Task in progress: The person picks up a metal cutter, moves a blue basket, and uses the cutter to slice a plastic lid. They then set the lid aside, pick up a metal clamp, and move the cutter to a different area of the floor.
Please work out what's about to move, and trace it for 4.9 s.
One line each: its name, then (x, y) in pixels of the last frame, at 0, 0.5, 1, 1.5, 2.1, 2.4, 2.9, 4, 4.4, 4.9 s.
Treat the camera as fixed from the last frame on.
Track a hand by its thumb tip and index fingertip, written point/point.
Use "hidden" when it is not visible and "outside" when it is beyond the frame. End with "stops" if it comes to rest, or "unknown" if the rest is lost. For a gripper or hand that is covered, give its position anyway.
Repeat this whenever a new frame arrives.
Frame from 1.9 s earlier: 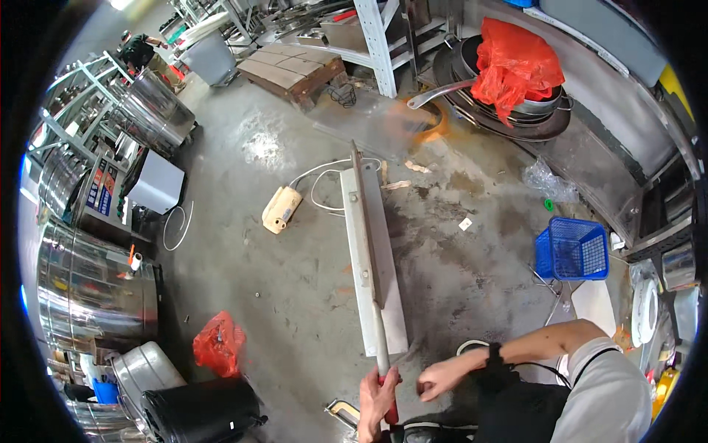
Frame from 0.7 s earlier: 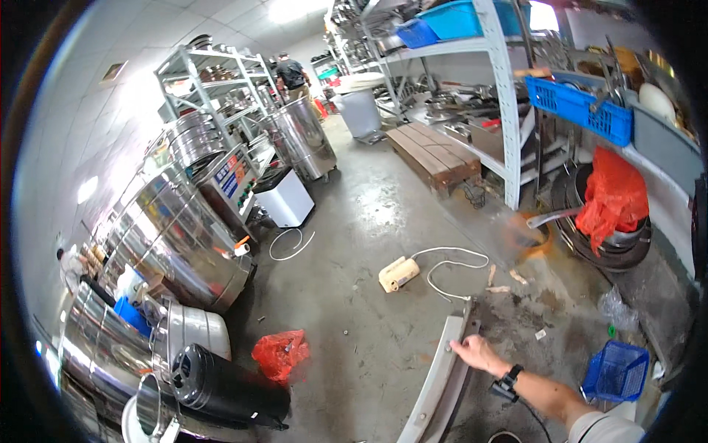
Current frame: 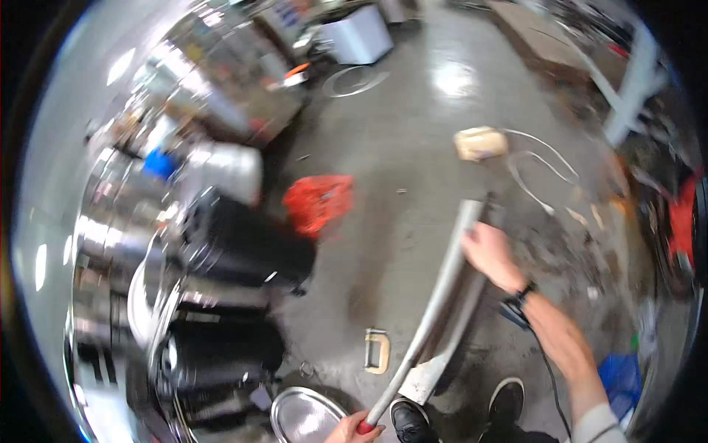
metal lever cutter with red handle: (445, 301) (420, 260) (431, 273) (428, 260) (434, 262) (434, 262) (413, 268) (486, 298) (511, 261) (485, 255)
blue plastic basket: (619, 384) (619, 384) (619, 384) (619, 384) (619, 384) (619, 384) (618, 374) (503, 310) (449, 293) (435, 274)
left hand: (385, 428)/(379, 425) (372, 389)/(361, 392) (383, 385)/(370, 393) (370, 382)/(358, 385) (346, 378)/(329, 386) (362, 381)/(347, 391) (367, 386)/(355, 396) (209, 442)/(256, 376) (116, 331)/(208, 277) (267, 426)/(292, 335)
right hand: (464, 230)/(471, 238) (466, 259)/(477, 270) (614, 400)/(614, 403) outside (538, 422)/(537, 428) (579, 422)/(583, 424) (605, 390)/(610, 385) (545, 328)/(554, 313) (506, 277)/(510, 277) (471, 240)/(476, 237)

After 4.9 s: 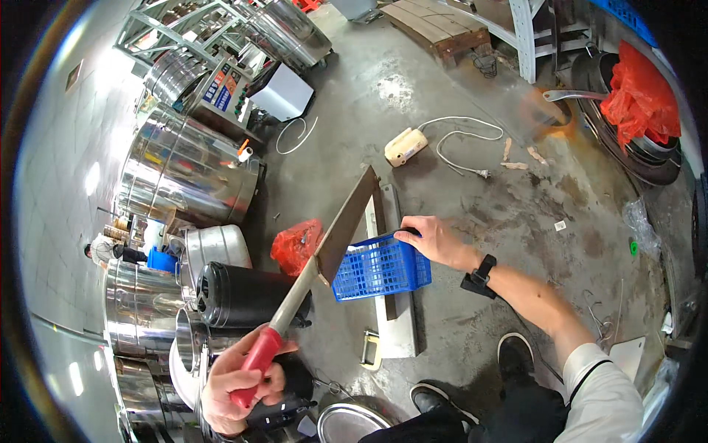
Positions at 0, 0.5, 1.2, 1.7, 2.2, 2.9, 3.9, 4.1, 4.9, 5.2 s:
metal lever cutter with red handle: (371, 238) (366, 246) (374, 263) (380, 264) (374, 269) (381, 265) (375, 263) (376, 265) (361, 245) (381, 273)
blue plastic basket: (379, 267) (381, 270) (388, 284) (393, 287) (388, 290) (392, 292) (388, 293) (388, 293) (375, 269) (378, 238)
left hand: (251, 369)/(267, 322) (297, 363)/(293, 355) (354, 386)/(346, 385) (386, 384)/(376, 388) (373, 384)/(364, 391) (385, 386)/(376, 392) (365, 388)/(357, 394) (358, 386)/(349, 391) (228, 317)/(260, 327) (211, 294)/(252, 308)
right hand: (397, 231)/(406, 227) (402, 235)/(411, 234) (414, 270)/(420, 265) (402, 275)/(410, 268) (407, 273)/(414, 263) (416, 281)/(422, 271) (421, 290)/(424, 276) (420, 295)/(424, 281) (391, 251)/(397, 243) (389, 236)/(393, 226)

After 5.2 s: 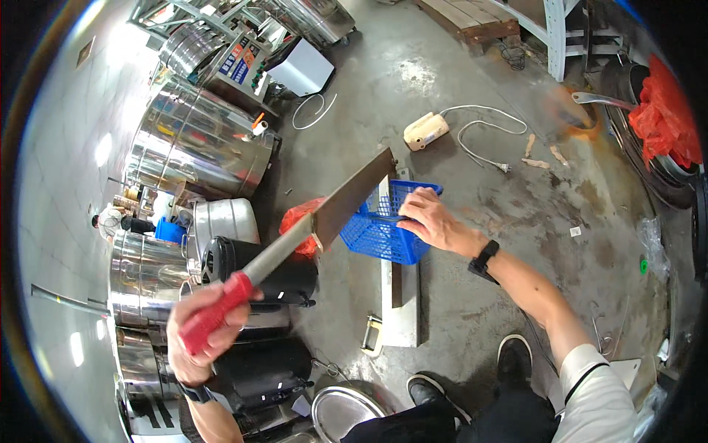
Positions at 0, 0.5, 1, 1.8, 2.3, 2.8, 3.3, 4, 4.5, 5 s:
blue plastic basket: (387, 224) (398, 233) (407, 228) (432, 247) (450, 253) (500, 252) (534, 241) (511, 230) (552, 220) (616, 206)
left hand: (209, 277)/(251, 292) (382, 372)/(374, 383) (367, 376)/(356, 387) (389, 371)/(383, 380) (360, 382)/(351, 384) (392, 371)/(385, 378) (403, 376)/(390, 378) (404, 373)/(400, 380) (393, 374)/(392, 378) (405, 370)/(400, 374)
right hand: (398, 223)/(403, 214) (416, 264)/(418, 252) (432, 260)/(434, 249) (433, 273)/(437, 263) (473, 276)/(475, 266) (534, 247)/(538, 241) (568, 237)/(572, 239) (539, 240)/(546, 242) (588, 213)/(590, 217) (644, 224)/(636, 232)

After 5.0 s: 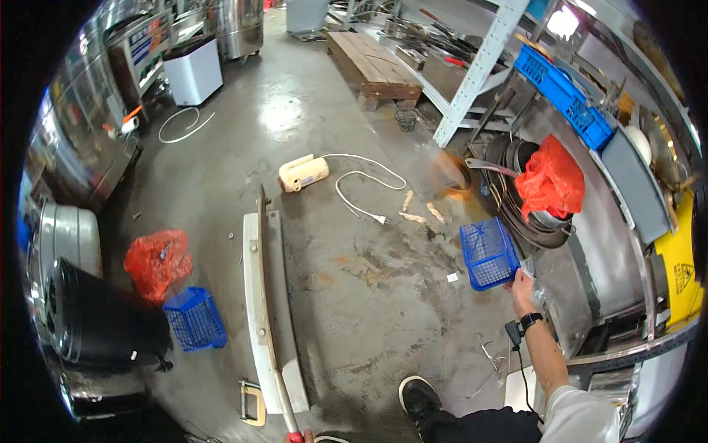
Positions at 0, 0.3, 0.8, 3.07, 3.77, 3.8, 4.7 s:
metal lever cutter with red handle: (269, 313) (268, 306) (262, 305) (257, 292) (273, 313) stops
blue plastic basket: (489, 254) (496, 267) stops
left hand: (306, 435)/(302, 441) (302, 431)/(299, 441) (300, 433)/outside (298, 426)/(296, 435) (307, 420)/(302, 423) (305, 414)/(302, 417) (342, 420)/(328, 413)
right hand: (518, 265)/(510, 272) (519, 276)/(526, 273) (378, 226)/(381, 219) (399, 314)/(403, 290) (351, 390)/(350, 379) (349, 395)/(347, 384) (329, 398)/(333, 400)

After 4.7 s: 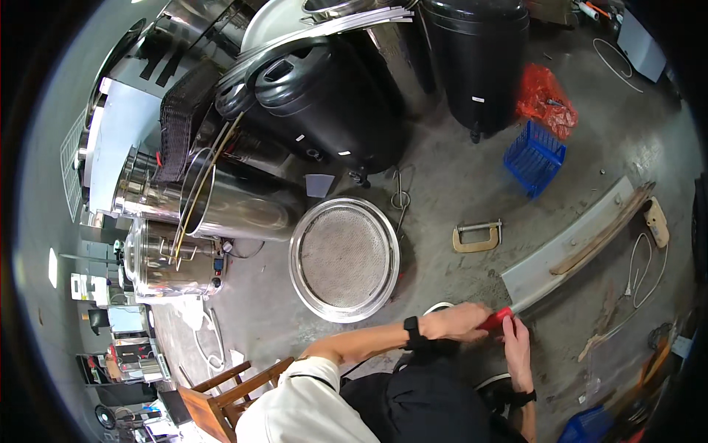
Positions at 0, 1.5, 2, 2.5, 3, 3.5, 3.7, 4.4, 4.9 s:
metal lever cutter with red handle: (584, 246) (614, 284) (607, 277) (614, 272) (597, 279) (600, 279) (600, 276) (611, 283) (617, 282)
left hand: (485, 331)/(489, 316) (458, 316)/(460, 308) (457, 308)/(458, 299) (444, 301)/(446, 293) (451, 311)/(455, 301) (454, 308)/(457, 297) (461, 299)/(462, 289) (468, 304)/(471, 295) (474, 303)/(477, 294)
right hand: (507, 314)/(499, 317) (569, 391)/(565, 401) (552, 375)/(545, 387) (572, 402)/(564, 417) (540, 375)/(534, 387) (542, 377)/(540, 387) (543, 374)/(539, 385) (561, 397)/(556, 412) (573, 408)/(571, 420)

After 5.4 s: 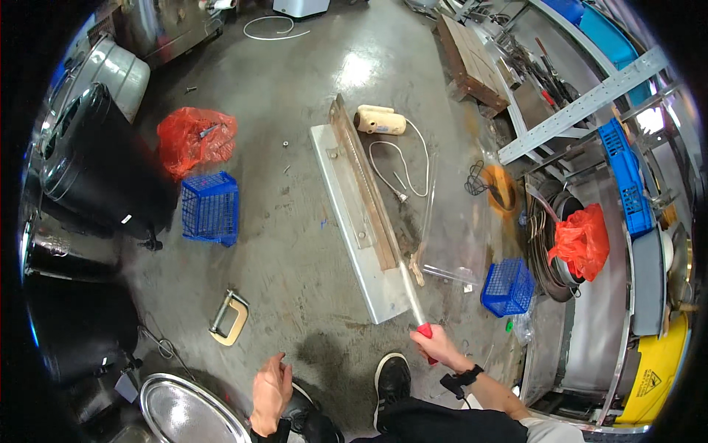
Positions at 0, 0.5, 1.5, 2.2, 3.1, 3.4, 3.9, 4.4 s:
metal lever cutter with red handle: (363, 216) (359, 217) (354, 220) (336, 231) (312, 223) (369, 223) (373, 218) (401, 213)
clear plastic lid: (456, 225) (456, 225) (456, 225) (460, 223) (446, 223) (444, 223) (437, 214) (436, 214)
left hand: (288, 366)/(282, 354) (292, 358)/(287, 348) (300, 356)/(296, 345) (374, 362)/(365, 364) (258, 386)/(252, 392) outside/(188, 361) outside/(169, 355) unknown
right hand: (412, 332)/(422, 341) (408, 328)/(415, 332) (395, 330)/(406, 342) (445, 276)/(446, 276) (456, 264)/(479, 269) (457, 259)/(480, 267) (447, 260)/(462, 268) (454, 257)/(460, 266)

